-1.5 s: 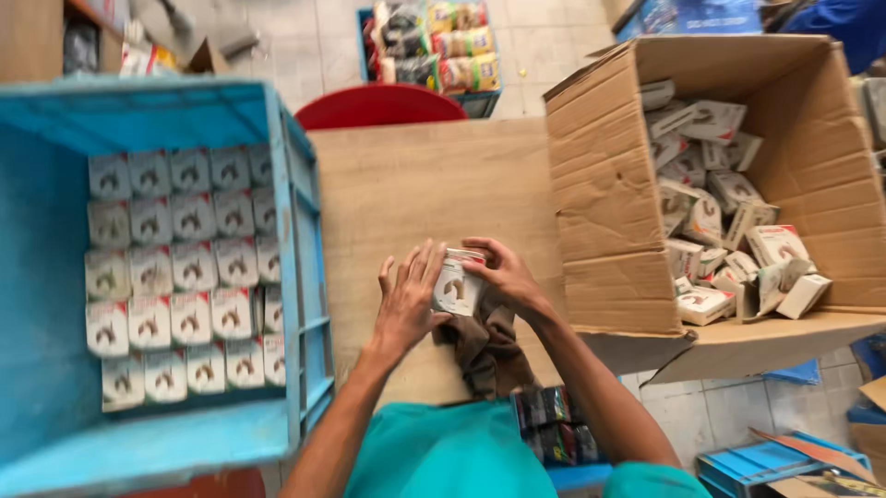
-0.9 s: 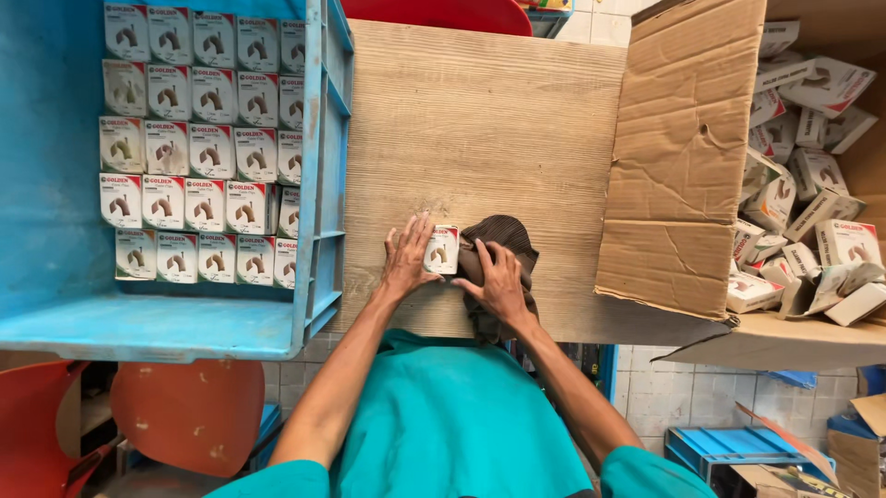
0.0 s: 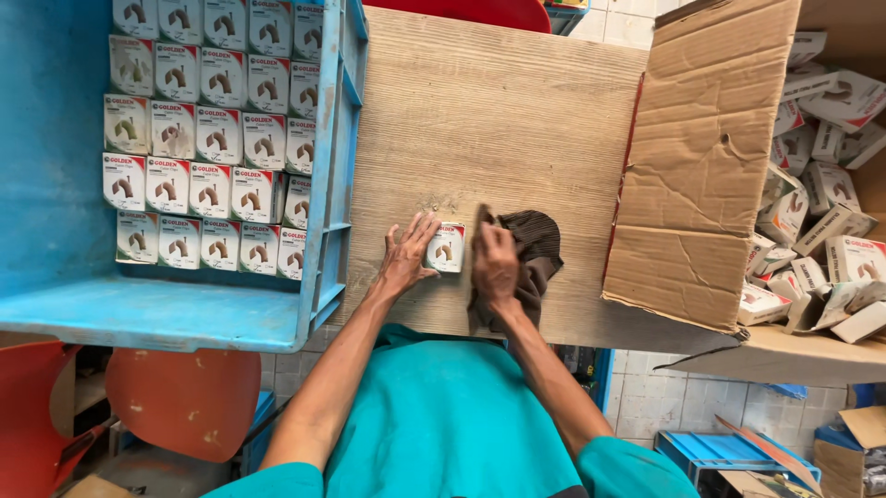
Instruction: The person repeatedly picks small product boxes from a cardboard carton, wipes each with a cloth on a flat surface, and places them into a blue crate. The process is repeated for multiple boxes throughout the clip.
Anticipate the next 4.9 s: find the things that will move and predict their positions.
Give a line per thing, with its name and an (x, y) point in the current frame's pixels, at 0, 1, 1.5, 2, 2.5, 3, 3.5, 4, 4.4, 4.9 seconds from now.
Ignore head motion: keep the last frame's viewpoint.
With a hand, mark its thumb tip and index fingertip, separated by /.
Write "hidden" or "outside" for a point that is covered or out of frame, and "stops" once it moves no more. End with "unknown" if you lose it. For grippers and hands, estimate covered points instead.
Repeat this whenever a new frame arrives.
small white product box, stained: (444, 248) (442, 250) (440, 251) (451, 247) (460, 245) (454, 241) (461, 235) (465, 237) (472, 240) (443, 242)
dark brown cloth: (521, 263) (498, 259) (502, 255) (531, 266) stops
left hand: (434, 276)/(439, 221) (432, 275)/(438, 221) (433, 280)/(440, 222) (442, 287)/(450, 220) (459, 276)/(464, 218) (455, 268)/(456, 214) (464, 260)/(461, 210) (469, 263)/(468, 212) (479, 271)/(468, 214) (434, 273)/(426, 213)
right hand: (476, 237)/(480, 226) (453, 275)/(435, 259) (463, 256)/(446, 236) (502, 274)/(500, 252) (505, 252)/(508, 241) (474, 259)/(469, 234) (479, 243)/(472, 221) (486, 249)/(476, 227) (502, 258)/(484, 243) (482, 257)/(472, 234)

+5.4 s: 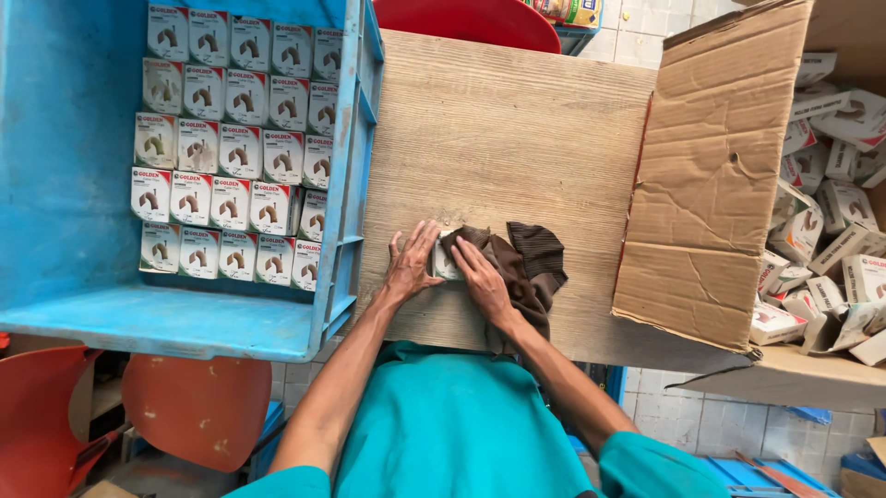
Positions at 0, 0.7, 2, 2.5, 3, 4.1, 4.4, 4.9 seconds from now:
small white product box, stained: (444, 256) (451, 253) (450, 254) (450, 253) (450, 253) (468, 255) stops
left hand: (441, 283)/(439, 229) (441, 281)/(438, 228) (441, 283)/(438, 230) (441, 281)/(438, 229) (440, 281)/(439, 229) (470, 283)/(471, 229) stops
right hand: (467, 267)/(451, 248) (471, 284)/(457, 270) (463, 265)/(455, 254) (453, 282)/(442, 279) (453, 258)/(453, 249) (485, 251)/(485, 234) (484, 272)/(479, 252) (523, 287)/(519, 270)

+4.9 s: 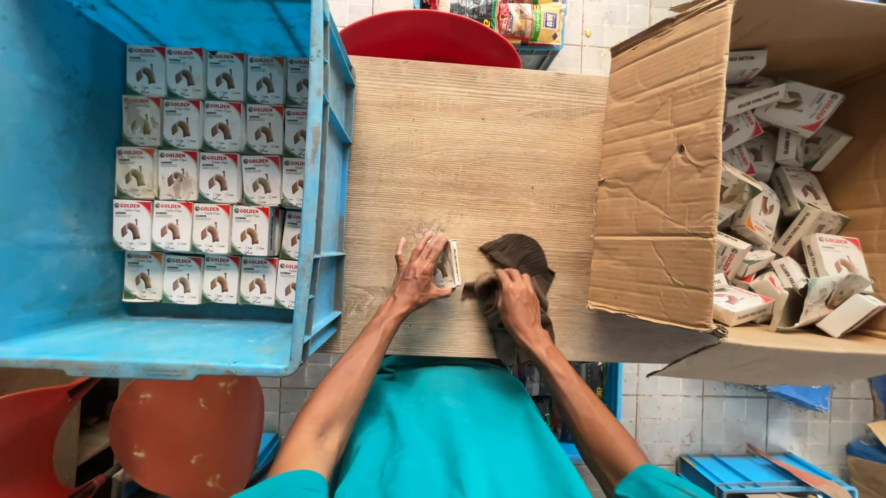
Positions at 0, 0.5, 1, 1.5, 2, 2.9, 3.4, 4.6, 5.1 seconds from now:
small white product box, stained: (447, 264) (438, 273) (423, 256) (233, 200) (283, 232) hidden hidden hidden hidden
small white product box: hidden hidden hidden hidden hidden hidden (819, 175) (781, 187) (811, 191)
left hand: (450, 289)/(447, 237) (426, 301)/(433, 246) (406, 295)/(401, 220) (217, 238)/(194, 160) (264, 257)/(257, 201) (261, 193)/(250, 154) (668, 264)/(704, 239) (737, 214)/(796, 149) (750, 210)/(816, 162)
right hand: (501, 289)/(496, 273) (447, 301)/(449, 250) (443, 294)/(427, 219) (252, 231)/(216, 161) (287, 228)/(293, 199) (315, 231)/(321, 198) (731, 266)/(754, 246) (770, 224)/(790, 162) (790, 224)/(828, 168)

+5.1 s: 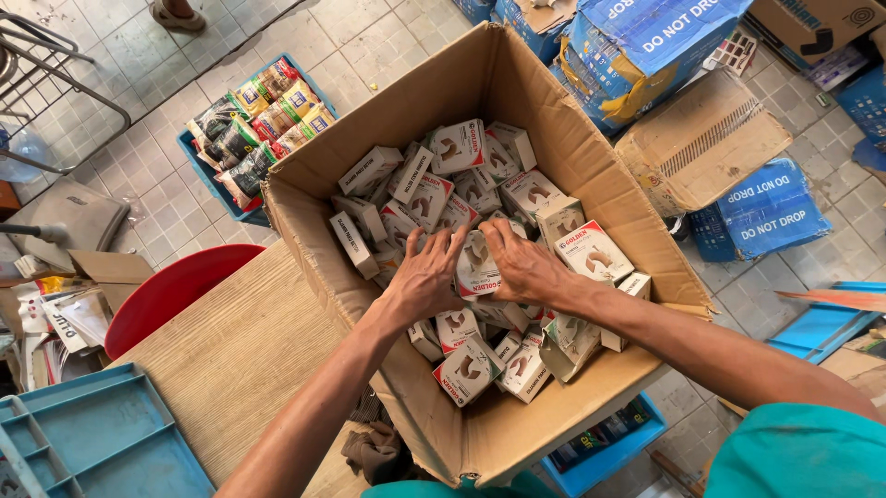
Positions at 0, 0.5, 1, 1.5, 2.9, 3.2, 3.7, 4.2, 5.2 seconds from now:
dark brown cloth: (374, 443) (374, 443) (374, 443) (374, 443) (374, 443) (374, 443) (374, 443) (374, 443) (343, 475)
small white product box: (478, 263) (464, 277) hidden hidden hidden hidden hidden hidden hidden
small white product box, red corner: (458, 145) (458, 145) (466, 145) (466, 160) (292, 405) (300, 462) (299, 489) stops
left hand: (453, 306)/(467, 229) (429, 262)/(449, 206) (457, 179)/(450, 115) (463, 178)/(466, 125) (257, 471)/(225, 426) outside/(251, 485) outside/(256, 497) outside/(275, 479) outside/(272, 484)
right hand: (491, 295)/(479, 229) (457, 254)/(474, 193) (489, 181)/(474, 113) (500, 169)/(485, 134) (323, 462)/(276, 404) outside/(286, 444) outside/(270, 483) outside/(275, 494) outside

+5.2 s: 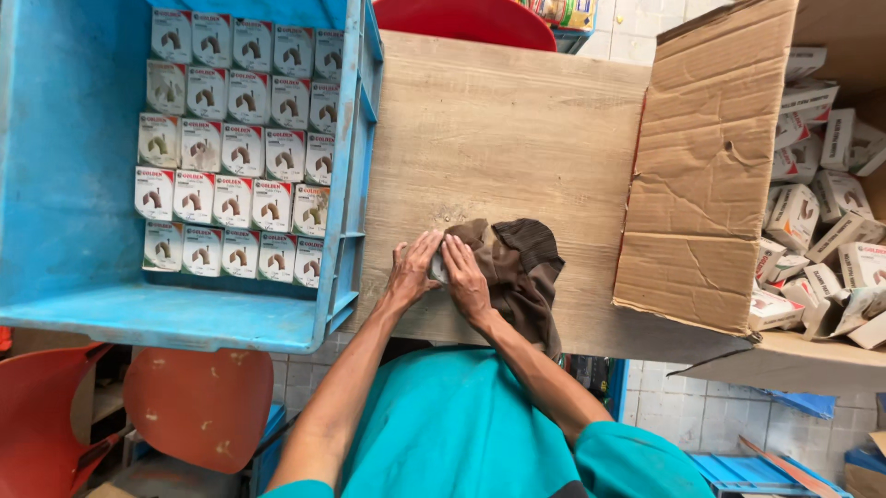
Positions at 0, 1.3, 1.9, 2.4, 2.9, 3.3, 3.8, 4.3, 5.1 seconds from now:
dark brown cloth: (515, 274) (523, 279) (525, 277) (522, 278) (527, 283) (528, 277) (529, 279) (533, 285) (523, 280)
small white product box, red corner: (439, 264) (445, 262) (450, 260) (448, 261) (463, 258) (463, 256) (465, 257) (472, 257) (440, 262)
left hand: (436, 288)/(442, 235) (437, 292)/(442, 237) (437, 292)/(443, 237) (438, 293)/(442, 238) (461, 287)/(467, 233) (461, 284)/(464, 231) (465, 282)/(469, 234) (470, 288)/(469, 230) (436, 292)/(433, 235)
right hand: (451, 265)/(441, 243) (464, 276)/(457, 249) (480, 278)/(466, 259) (459, 283)/(455, 267) (512, 257)/(512, 252) (474, 281)/(471, 260) (477, 269)/(477, 246) (533, 273)/(530, 256) (451, 284)/(442, 260)

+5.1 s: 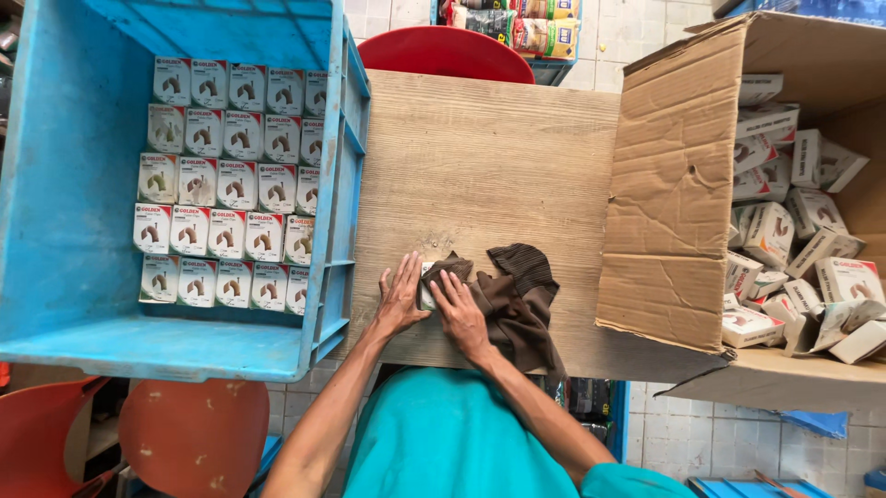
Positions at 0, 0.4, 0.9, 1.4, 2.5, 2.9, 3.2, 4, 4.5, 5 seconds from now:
small white product box, red corner: (429, 285) (433, 281) (433, 279) (450, 284) (458, 278) (463, 277) (462, 278) (418, 273) (130, 227) (140, 283)
left hand: (426, 314)/(421, 259) (429, 312)/(425, 259) (430, 311)/(425, 259) (445, 315)/(448, 256) (454, 306)/(459, 253) (456, 306)/(458, 252) (452, 308)/(457, 251) (410, 313)/(402, 235) (133, 269)/(120, 185) (150, 289)/(148, 258)
right hand: (440, 306)/(430, 283) (449, 299)/(432, 276) (451, 303)/(431, 282) (479, 295)/(487, 274) (469, 297)/(469, 272) (486, 325)/(486, 304) (466, 306)/(481, 261) (438, 312)/(430, 234) (151, 265)/(109, 185) (139, 309)/(120, 254)

